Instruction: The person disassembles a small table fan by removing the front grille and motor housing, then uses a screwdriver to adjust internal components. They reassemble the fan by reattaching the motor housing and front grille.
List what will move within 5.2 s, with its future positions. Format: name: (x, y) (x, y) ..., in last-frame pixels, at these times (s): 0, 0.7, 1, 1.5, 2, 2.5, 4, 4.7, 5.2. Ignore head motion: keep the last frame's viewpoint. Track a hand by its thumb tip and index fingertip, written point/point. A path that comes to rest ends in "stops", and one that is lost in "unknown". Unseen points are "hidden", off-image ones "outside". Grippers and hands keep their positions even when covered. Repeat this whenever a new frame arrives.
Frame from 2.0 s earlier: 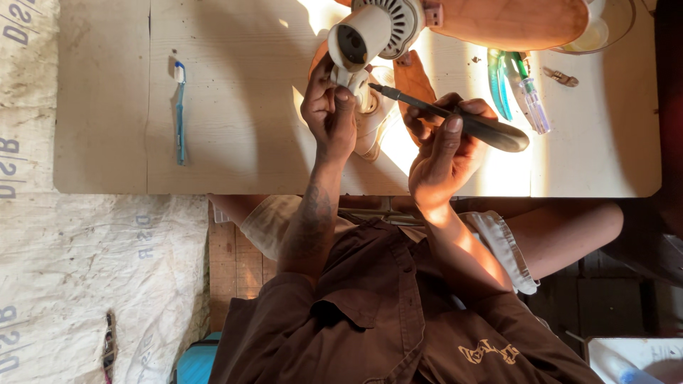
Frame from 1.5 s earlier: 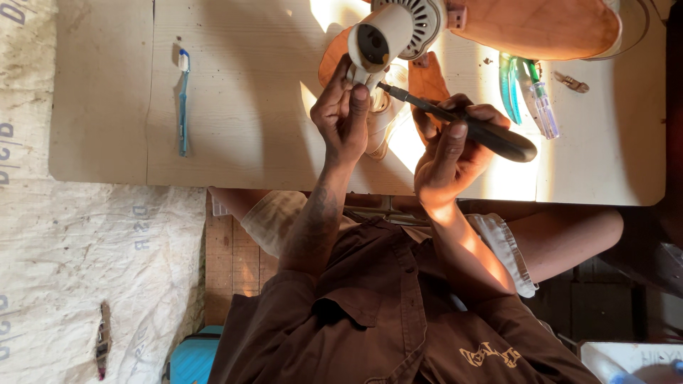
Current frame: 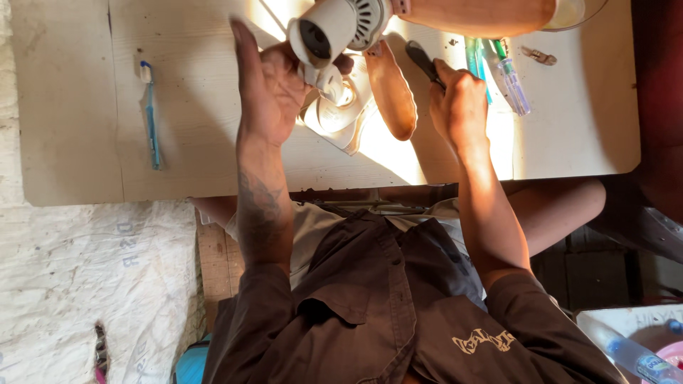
small white fan with orange blades: (348, 32) (338, 34) (334, 36) (323, 40) (326, 39) (323, 39) (335, 36) (334, 26) (346, 28)
black-handled screwdriver: (429, 68) (440, 54) (423, 59) stops
green screwdriver with clear purple handle: (509, 75) (509, 75) (499, 48) (506, 63) (396, 104) (393, 103) (382, 101) (388, 105) (400, 104)
left hand: (234, 37)/(332, 33) (293, 42)/(339, 33) (292, 46)/(337, 46) (285, 39)/(326, 38) (290, 36)/(329, 26) (290, 41)/(332, 34) (303, 48)/(337, 38) (310, 39)/(342, 47) (337, 82)/(352, 45)
right hand: (434, 85)/(437, 58) (441, 81)/(435, 49) (504, 67)/(509, 52) (513, 83)/(519, 74) (405, 116)/(402, 122) (406, 115)/(397, 99) (389, 128)/(380, 93) (391, 117)/(388, 89) (411, 118)/(411, 95)

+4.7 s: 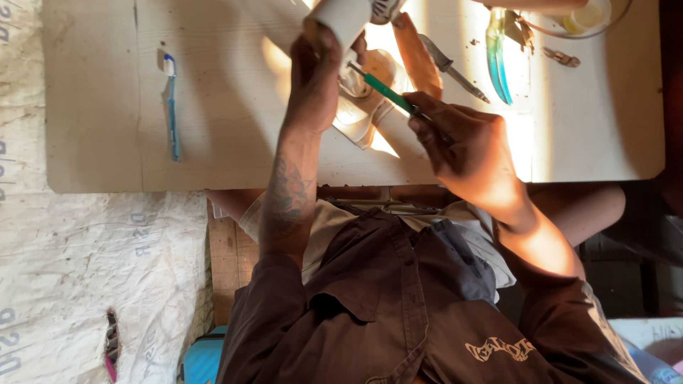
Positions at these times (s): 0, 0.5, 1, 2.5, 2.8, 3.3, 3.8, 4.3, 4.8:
small white fan with orange blades: (357, 23) (370, 26) (374, 21) (380, 25) (388, 31) (390, 33) (392, 32) (389, 30) (396, 32)
green screwdriver with clear purple handle: (413, 111) (436, 110) (470, 103) (476, 62) (461, 55) (459, 63) (455, 65) (457, 77) (462, 78)
left hand: (332, 38)/(364, 45) (358, 83)/(375, 44) (382, 80)/(367, 23) (411, 90)/(388, 37) (411, 94)/(389, 33) (404, 99)/(385, 32) (402, 101)/(383, 34) (404, 101)/(387, 37) (394, 100)/(390, 35)
right hand: (413, 121)/(411, 91) (433, 122)/(435, 99) (478, 118)/(499, 79) (415, 75)/(422, 57) (401, 84)/(414, 78) (409, 86)/(416, 65) (407, 93)/(415, 48) (406, 89)/(413, 55) (412, 92)/(416, 55)

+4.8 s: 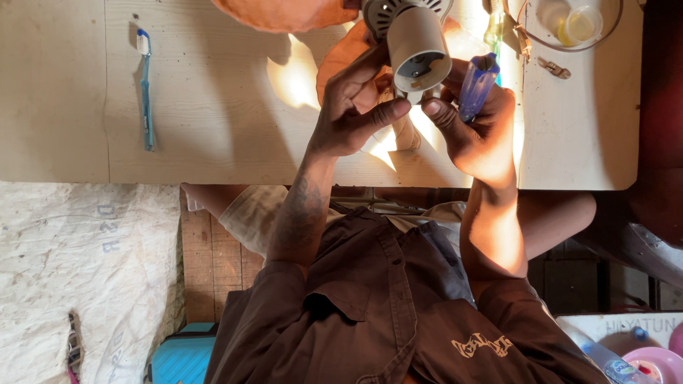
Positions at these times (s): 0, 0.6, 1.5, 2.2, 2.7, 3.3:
small white fan with orange blades: (411, 37) (419, 41) (414, 47) stops
green screwdriver with clear purple handle: (476, 92) (501, 82) (491, 81) (490, 85) (500, 109) (535, 129)
left hand: (403, 108)/(403, 40) (425, 110)/(417, 45) (421, 114)/(410, 80) (418, 120)/(410, 85) (400, 119)/(403, 87) (399, 110)/(401, 79)
right hand: (424, 102)/(429, 63) (430, 94)/(465, 33) (437, 78)/(446, 94) (431, 90)/(453, 81) (445, 113)/(441, 95) (572, 143)/(516, 109)

